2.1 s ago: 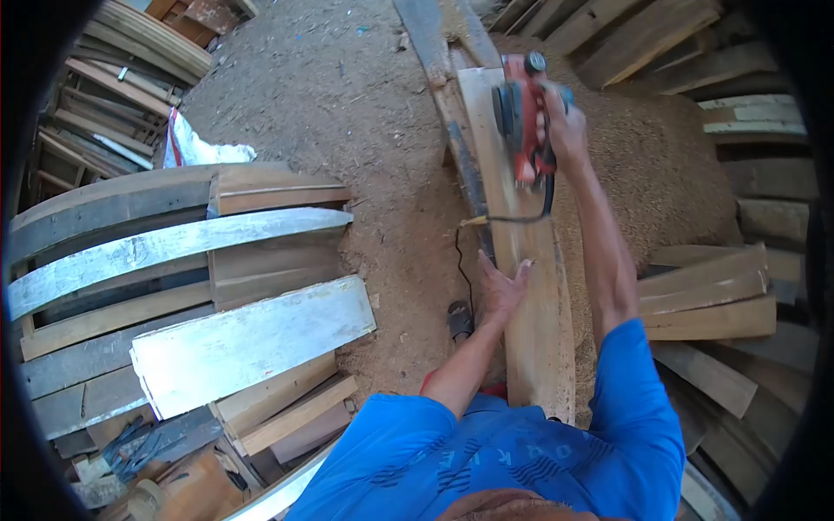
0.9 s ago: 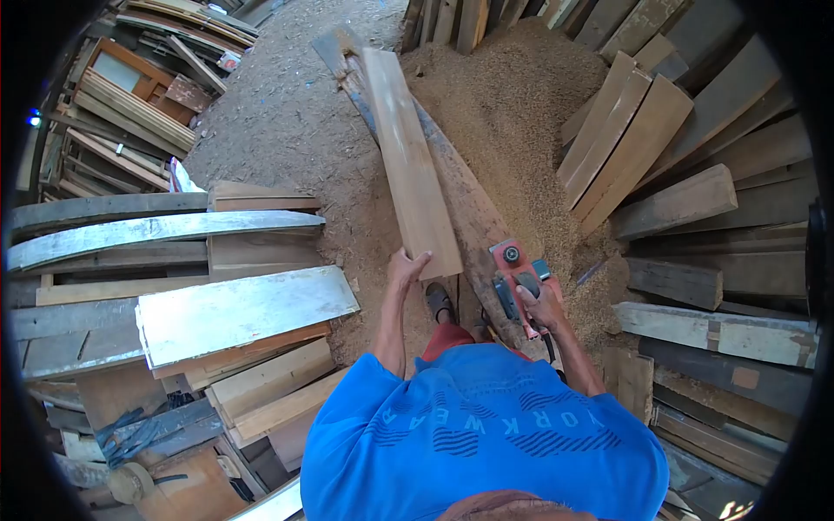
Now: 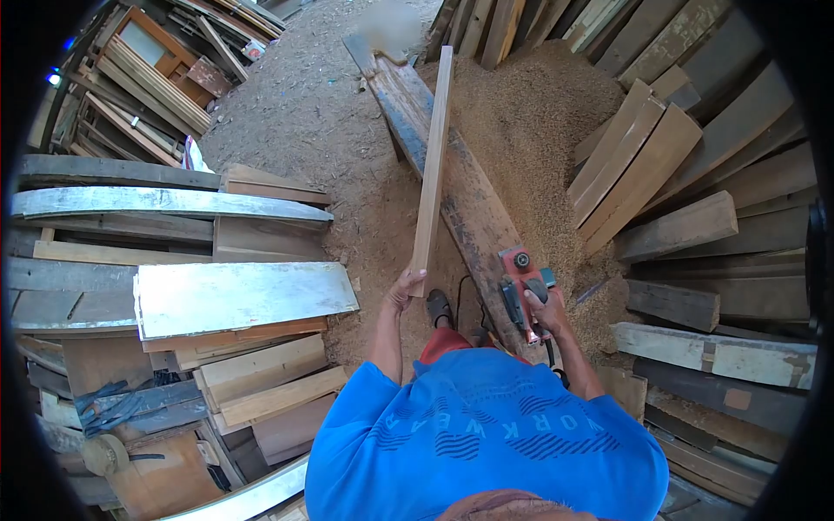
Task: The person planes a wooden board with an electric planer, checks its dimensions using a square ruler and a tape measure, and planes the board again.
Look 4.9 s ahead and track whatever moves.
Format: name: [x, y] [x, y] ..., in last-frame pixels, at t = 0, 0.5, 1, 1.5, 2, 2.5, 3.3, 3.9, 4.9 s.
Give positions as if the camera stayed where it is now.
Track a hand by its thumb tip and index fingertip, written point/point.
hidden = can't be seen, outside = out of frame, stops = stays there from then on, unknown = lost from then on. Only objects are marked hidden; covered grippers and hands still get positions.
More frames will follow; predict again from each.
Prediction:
wooden board with one pale face and one dark reddish face: [433, 169] [459, 192] [459, 210] [447, 194] [446, 164] [445, 168] [444, 166] [443, 165] [410, 214]
red electric planer: [526, 290] [527, 287] [522, 283] [532, 298] [542, 322] stops
left hand: [423, 274]/[422, 259] [437, 300]/[403, 268] [468, 309]/[465, 303] [465, 282]/[468, 279] [455, 233]/[456, 237] [460, 248]/[468, 255] unknown
right hand: [526, 292]/[531, 299] [526, 293]/[531, 300] [524, 290]/[530, 301] [532, 310]/[539, 316] [544, 335]/[548, 341] [544, 335]/[549, 341] [544, 334]/[547, 338] [544, 335]/[547, 335] [459, 258]/[455, 261]

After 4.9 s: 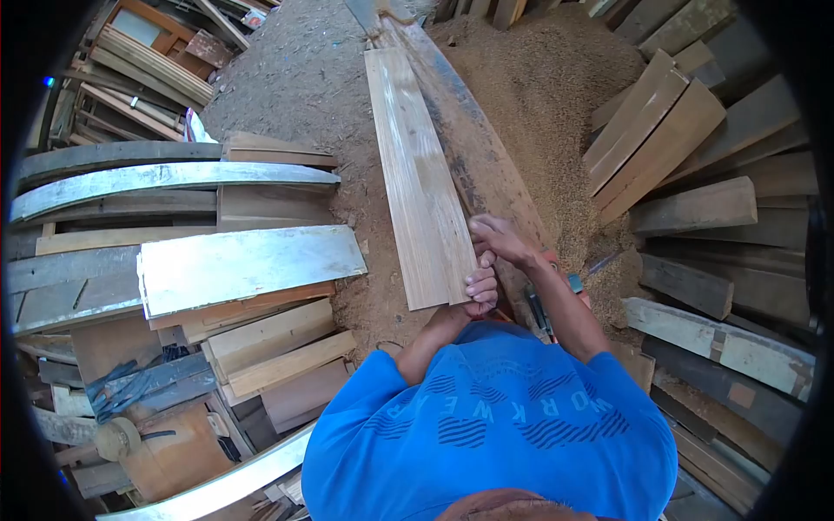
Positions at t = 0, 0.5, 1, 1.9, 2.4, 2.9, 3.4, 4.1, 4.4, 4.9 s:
wooden board with one pale face and one dark reddish face: [417, 176] [416, 183] [430, 180] [436, 143] [435, 140] [435, 136] [437, 138] [434, 137] [433, 139] [427, 135]
left hand: [475, 261]/[484, 264] [464, 281]/[484, 285] [441, 270]/[466, 262] [431, 218]/[438, 219] [447, 209]/[419, 198] [441, 207]/[427, 195] [438, 219]/[433, 218] [437, 231]/[438, 230] [437, 231]/[440, 230] [419, 226]/[410, 216]
right hand: [470, 223]/[466, 226] [438, 218]/[437, 228] [451, 213]/[452, 225] [566, 273]/[574, 275] [556, 304]/[574, 305] stops

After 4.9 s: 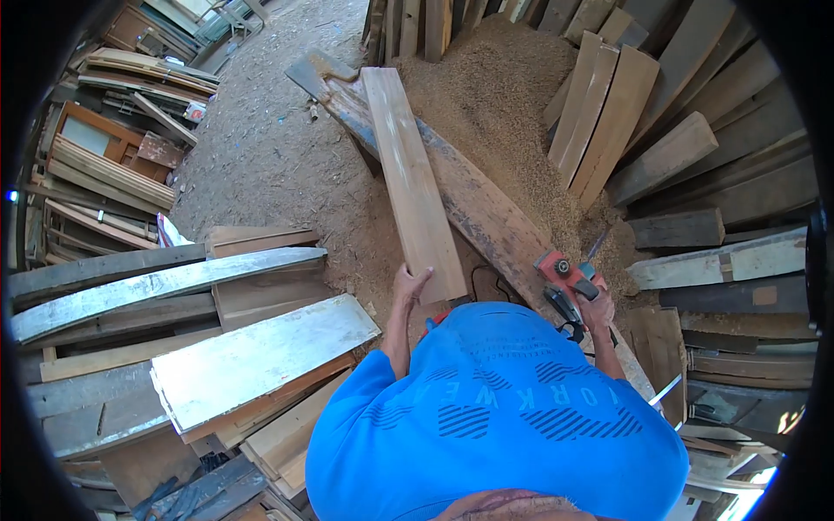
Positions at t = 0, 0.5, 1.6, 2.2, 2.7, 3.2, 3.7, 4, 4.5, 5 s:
wooden board with one pale face and one dark reddish face: [412, 182] [418, 176] [414, 151] [415, 152] [416, 151] [419, 155] [409, 177] [412, 185] stops
left hand: [432, 270]/[419, 264] [426, 270]/[415, 252] [440, 264]/[419, 247] [444, 263]/[421, 246] [444, 261]/[420, 246] [446, 261]/[423, 248] [416, 266]/[409, 254] [432, 267]/[423, 262] [447, 268]/[418, 255] [435, 262]/[417, 252]

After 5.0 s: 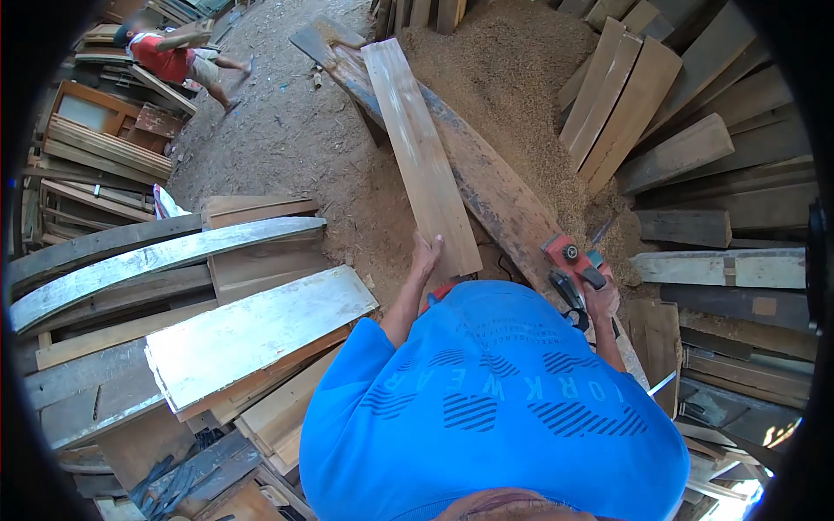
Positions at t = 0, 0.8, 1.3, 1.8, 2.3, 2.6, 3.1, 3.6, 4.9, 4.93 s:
wooden board with one pale face and one dark reddish face: [421, 156] [422, 156] [421, 157] [421, 157] [416, 146] [400, 96] [391, 73] [387, 78] [386, 103] [391, 106]
left hand: [439, 237]/[421, 226] [437, 234]/[420, 227] [438, 234]/[420, 228] [447, 238]/[422, 233] [431, 221]/[462, 219] [418, 122]/[466, 107] [409, 80]/[448, 63] [398, 99]/[442, 80] [390, 144]/[429, 136] [395, 149]/[434, 140]

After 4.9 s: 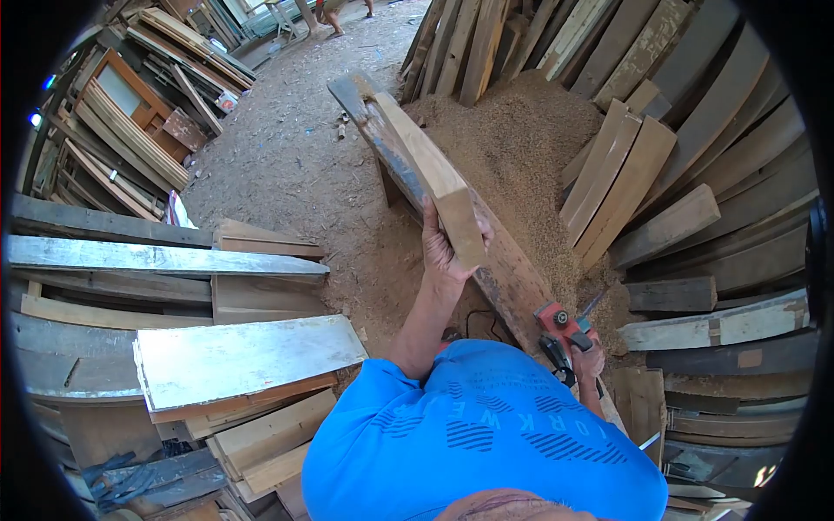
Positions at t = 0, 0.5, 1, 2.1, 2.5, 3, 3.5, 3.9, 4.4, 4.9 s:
wooden board with one pale face and one dark reddish face: [429, 169] [442, 223] [442, 227] [454, 225] [457, 220] [421, 229] [402, 251] [405, 253] [411, 252] [414, 253]
metal square ruler with black handle: [649, 443] [649, 443] [649, 443] [649, 443] [641, 432] [659, 275] [505, 232] [476, 270] stops
left hand: [426, 205]/[459, 203] [455, 295]/[452, 291] [452, 290]/[449, 288] [478, 276]/[440, 258] [477, 280]/[442, 251] [420, 281]/[425, 273] [401, 311]/[415, 311] [405, 318]/[393, 281] [410, 317]/[401, 280] [413, 317]/[404, 278]
right hand: [573, 348]/[586, 342] [574, 347]/[585, 343] [574, 347]/[593, 341] [599, 457]/[599, 457] [615, 451]/[608, 454] [657, 324]/[654, 322] [572, 261]/[563, 258] [544, 287]/[536, 289] stops

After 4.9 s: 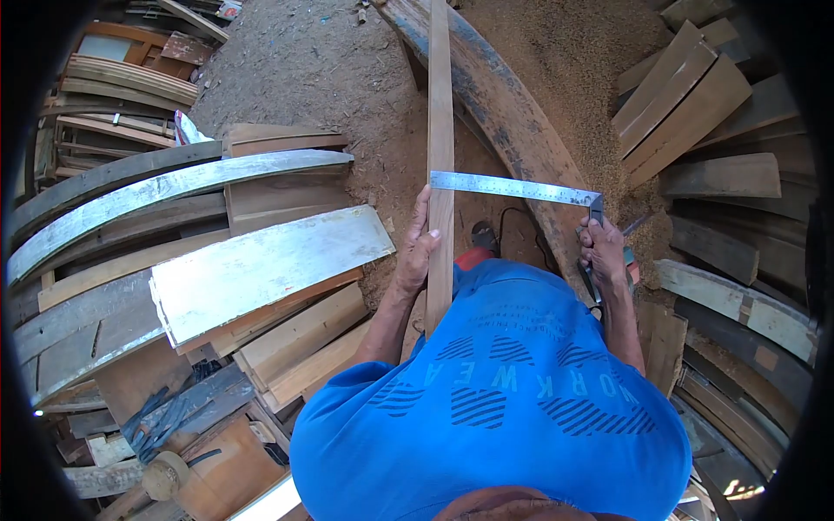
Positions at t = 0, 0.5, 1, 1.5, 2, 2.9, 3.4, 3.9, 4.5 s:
wooden board with one pale face and one dark reddish face: [440, 156] [422, 162] [406, 173] [410, 167] [409, 170] [421, 170] [422, 171] [417, 166] [431, 144]
metal square ruler with black handle: [524, 189] [573, 150] [614, 266] [624, 322] [632, 310] [640, 327] [645, 336] [630, 342] [646, 361]
left hand: [437, 237]/[428, 186] [399, 233]/[409, 200] [382, 234]/[410, 217] [396, 233]/[428, 218] [398, 234]/[427, 218] [407, 230]/[439, 221] [422, 219]/[453, 216] [421, 218]/[453, 219] [412, 224]/[442, 226]
right hand: [592, 218]/[584, 222] [643, 208]/[629, 201] [661, 299]/[660, 303] [613, 291]/[610, 296] [619, 296]/[617, 300] [638, 322]/[635, 326] [599, 343]/[609, 342] [616, 338]/[619, 338] [614, 290]/[624, 280]

